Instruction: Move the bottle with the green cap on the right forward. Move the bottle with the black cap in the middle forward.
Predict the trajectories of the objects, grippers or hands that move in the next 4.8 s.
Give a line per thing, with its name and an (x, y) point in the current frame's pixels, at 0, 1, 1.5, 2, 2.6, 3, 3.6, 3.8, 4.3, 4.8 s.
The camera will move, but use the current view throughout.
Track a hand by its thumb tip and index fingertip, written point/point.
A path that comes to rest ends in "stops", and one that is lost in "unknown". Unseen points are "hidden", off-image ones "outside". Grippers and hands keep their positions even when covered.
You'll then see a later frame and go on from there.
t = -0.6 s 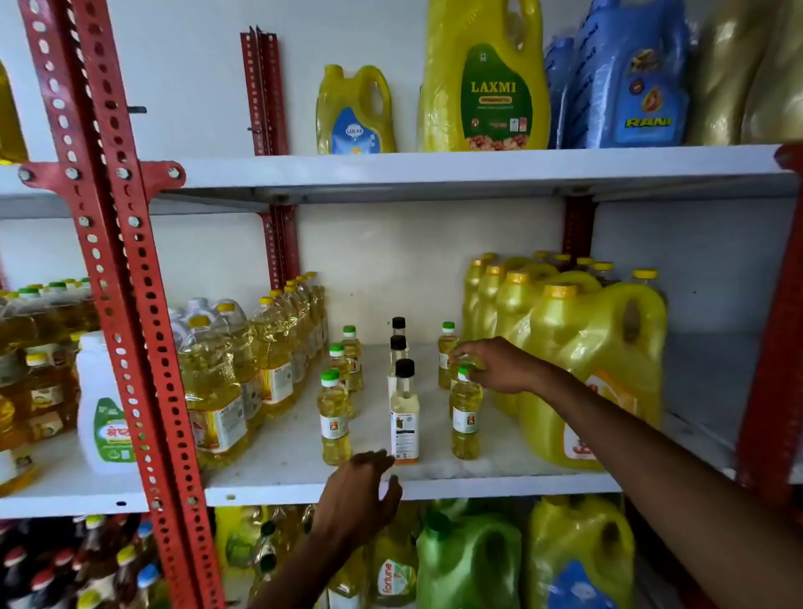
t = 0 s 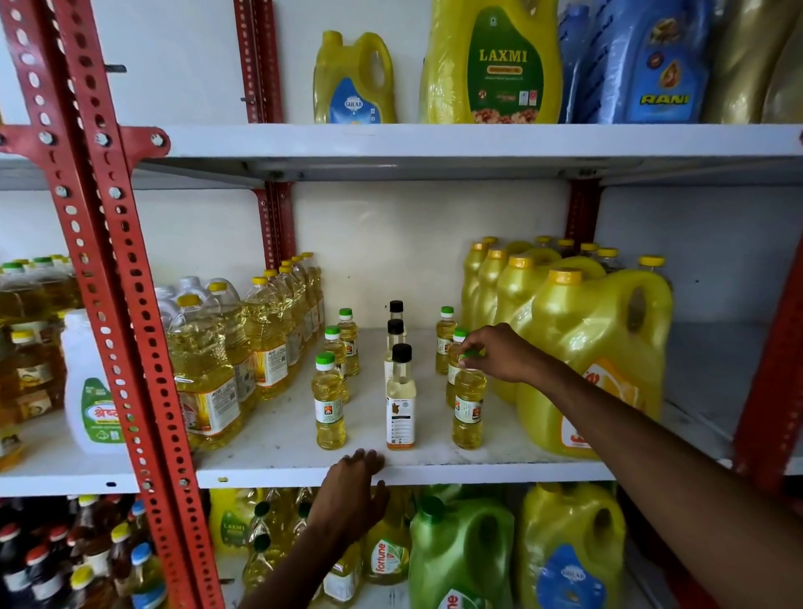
small oil bottle with green cap: (468, 404) (480, 413) stops
small bottle with black cap: (400, 403) (400, 403) (400, 403) (400, 403) (399, 405) (398, 405) (397, 412) (397, 415) stops
left hand: (388, 483)/(386, 453) (385, 487)/(385, 452) (384, 488)/(384, 452) (360, 490)/(361, 448) (361, 488)/(362, 448) (360, 491)/(359, 448) (362, 491)/(359, 448) (362, 492)/(360, 450) (362, 492)/(360, 450) (320, 484)/(315, 443)
right hand: (461, 366)/(459, 354) (476, 383)/(468, 362) (479, 386)/(468, 364) (426, 367)/(417, 330) (391, 356)/(391, 350) (391, 372)/(387, 350) (392, 376)/(389, 358) (393, 378)/(389, 360) (393, 381)/(388, 361) (350, 356)/(348, 322)

